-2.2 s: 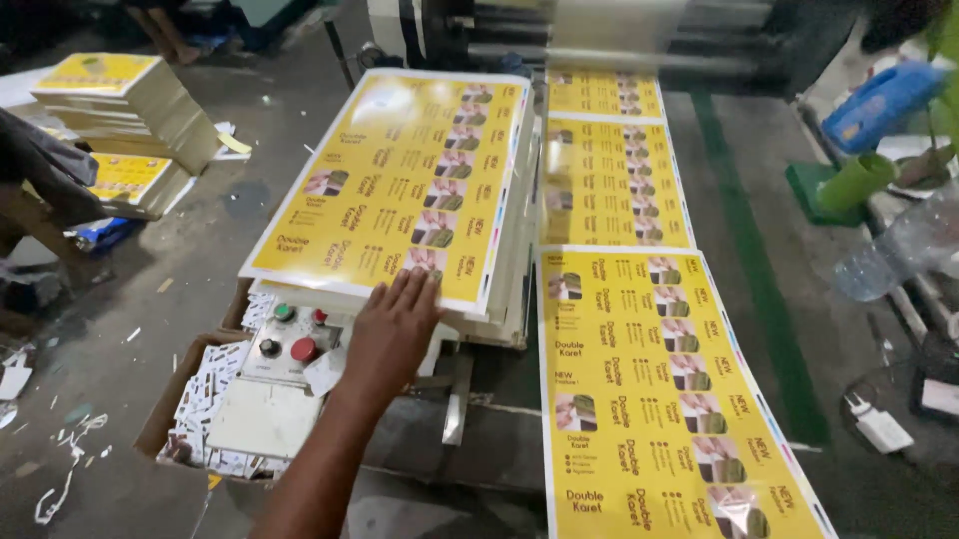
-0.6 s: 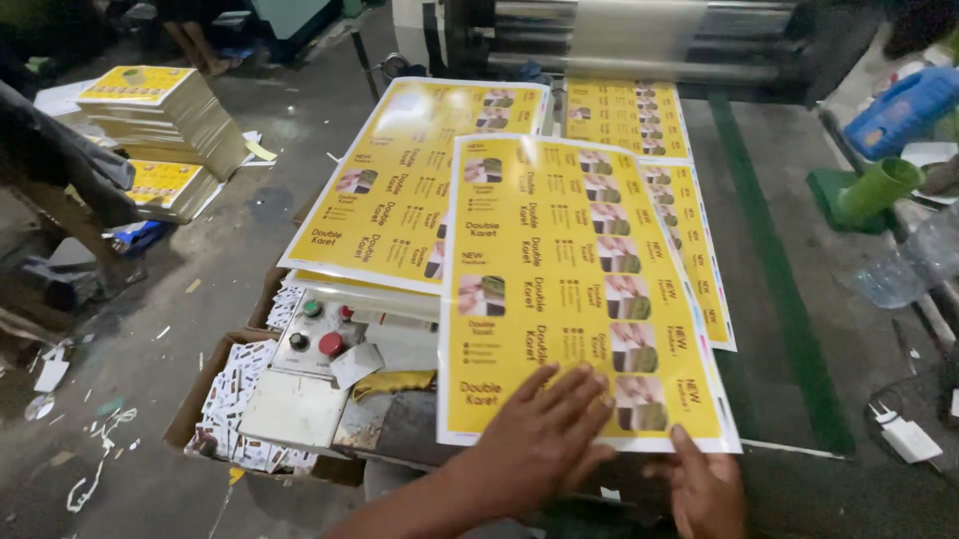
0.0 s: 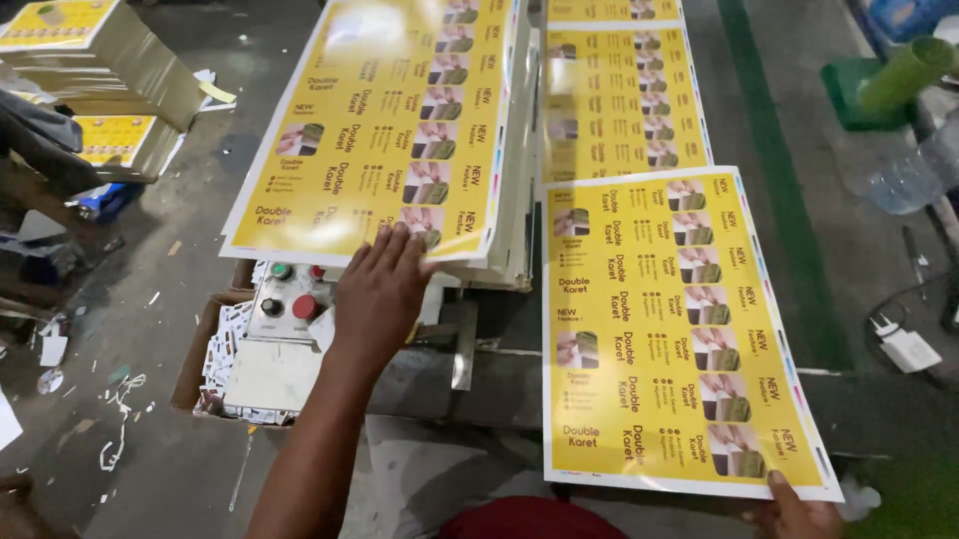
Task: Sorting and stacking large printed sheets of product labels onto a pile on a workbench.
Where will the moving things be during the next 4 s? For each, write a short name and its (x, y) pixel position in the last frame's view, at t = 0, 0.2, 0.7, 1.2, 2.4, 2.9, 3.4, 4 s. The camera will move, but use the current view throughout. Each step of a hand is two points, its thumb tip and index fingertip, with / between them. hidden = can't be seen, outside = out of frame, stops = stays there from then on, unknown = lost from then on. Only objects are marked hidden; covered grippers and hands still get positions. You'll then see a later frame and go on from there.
yellow printed label sheet: (670, 322) (656, 321) (639, 260) (632, 90) stops
yellow printed label sheet: (387, 120) (397, 124) (389, 121) (507, 235) (675, 330) (644, 272) (616, 29) (616, 29)
yellow printed label sheet: hidden hidden hidden (328, 97) (390, 128) (394, 130) (451, 222) (596, 292)
left hand: (431, 262)/(413, 236) (413, 253)/(411, 241) (405, 252)/(409, 236) (569, 375)/(571, 352) (418, 256)/(419, 238) (419, 258)/(422, 241) (552, 377)/(554, 336) (450, 304)/(448, 265)
right hand: (779, 481)/(781, 457) (762, 482)/(761, 472) (738, 393)/(729, 385) (643, 412)/(634, 379) (759, 480)/(765, 466) (718, 386)/(714, 378) (641, 412)/(634, 381) (752, 429)/(739, 418)

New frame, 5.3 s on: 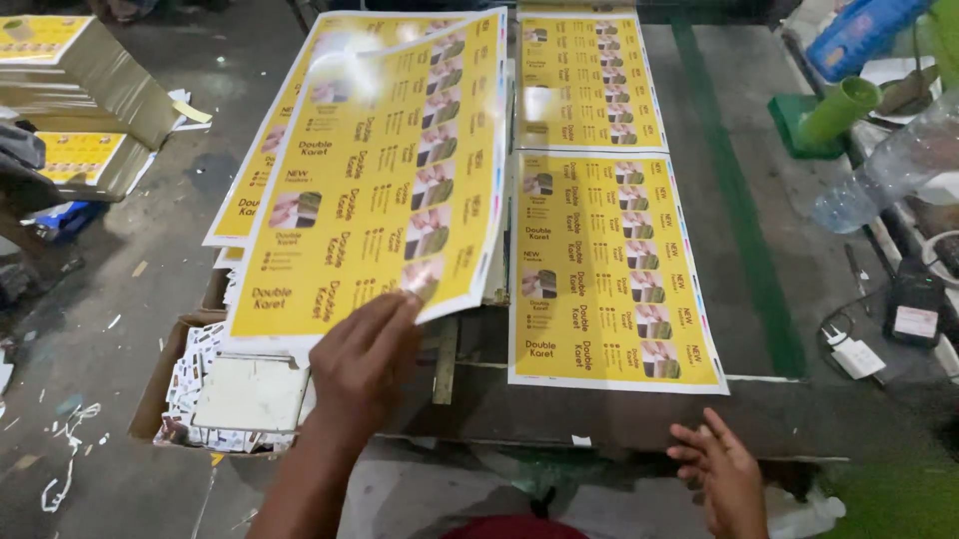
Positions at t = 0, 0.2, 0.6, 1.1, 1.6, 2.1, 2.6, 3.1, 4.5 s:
yellow printed label sheet: (382, 172) (431, 225) (518, 262) (618, 332) (621, 329) (603, 268) (623, 227) stops
yellow printed label sheet: (262, 157) (262, 157) (262, 157) (262, 157) (394, 159) (382, 159) (461, 243) (539, 282) (606, 265)
yellow printed label sheet: hidden hidden hidden hidden (255, 168) (255, 168) (255, 168) (255, 168) (377, 144)
left hand: (417, 317)/(418, 298) (506, 364)/(505, 342) (583, 435)/(572, 380) (409, 296)/(376, 249) (404, 284)/(404, 263) (405, 312)/(408, 290) (544, 400)/(543, 379) (493, 358)/(494, 339) (382, 293)/(387, 275)
right hand: (705, 433)/(707, 412) (658, 426)/(651, 403) (641, 405)/(630, 386) (730, 477)/(726, 467) (725, 481)/(720, 472) (702, 406)/(704, 394) (588, 419)/(581, 391) (668, 413)/(664, 397) (705, 405)/(697, 398)

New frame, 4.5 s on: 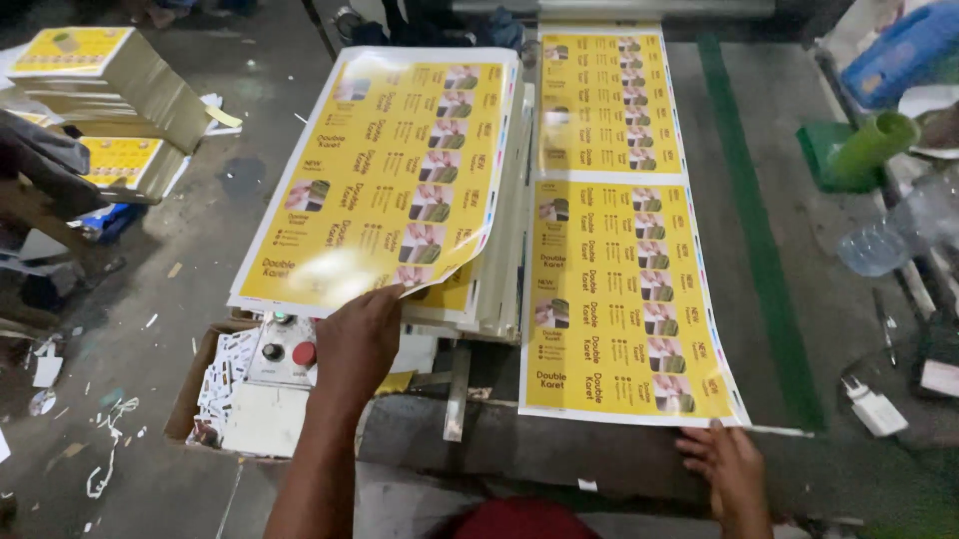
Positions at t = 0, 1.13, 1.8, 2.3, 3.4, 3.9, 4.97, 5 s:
yellow printed label sheet: (619, 292) (587, 137) (587, 137) (587, 137) (587, 137) hidden hidden hidden
yellow printed label sheet: (390, 172) hidden (642, 356) (617, 278) (597, 138) stops
yellow printed label sheet: (454, 292) (454, 292) (392, 178) (395, 179) (615, 297) (634, 345) (577, 104) (577, 104)
yellow printed label sheet: hidden hidden hidden (459, 312) (459, 312) (385, 182) (479, 239) (496, 241)
left hand: (392, 311)/(398, 294) (444, 343)/(400, 282) (405, 320)/(406, 304) (396, 324)/(401, 303) (459, 345)/(444, 307) (401, 321)/(408, 305) (567, 392)/(564, 365) (578, 398)/(575, 370)

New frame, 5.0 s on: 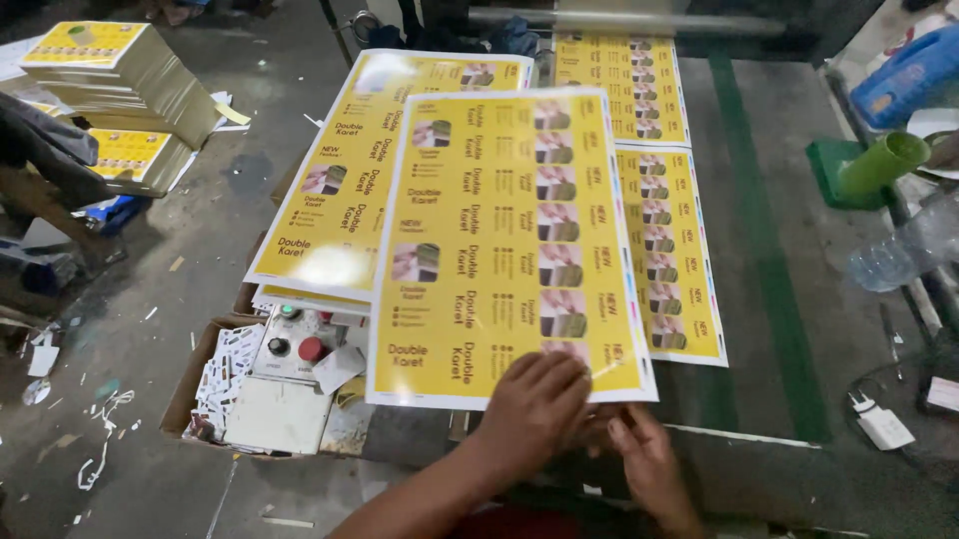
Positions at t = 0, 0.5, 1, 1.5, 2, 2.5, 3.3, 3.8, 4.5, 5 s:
yellow printed label sheet: (509, 243) (621, 298) (655, 368) (628, 323) (623, 264) (645, 96) stops
yellow printed label sheet: (357, 165) (357, 165) (406, 166) (408, 173) (400, 173) (520, 252) (665, 357) (635, 311) (631, 159) (631, 159)
yellow printed label sheet: hidden hidden (457, 294) (457, 294) (457, 294) (457, 294) (457, 294) (401, 178) (514, 220) (603, 330)
left hand: (588, 404)/(586, 376) (458, 330)/(443, 294) (406, 300)/(406, 284) (411, 310)/(409, 289) (393, 301)/(398, 286) (590, 422)/(590, 388) (442, 320)/(419, 276) (426, 310)/(426, 279) (586, 403)/(586, 368) (461, 339)/(435, 291)
right hand: (620, 427)/(610, 399) (726, 447)/(726, 427) (756, 529)/(762, 501) (712, 469)/(708, 461) (691, 395)/(693, 383) (620, 420)/(608, 394) (761, 523)/(770, 484) (715, 443)/(712, 432) (605, 402)/(602, 367) unknown

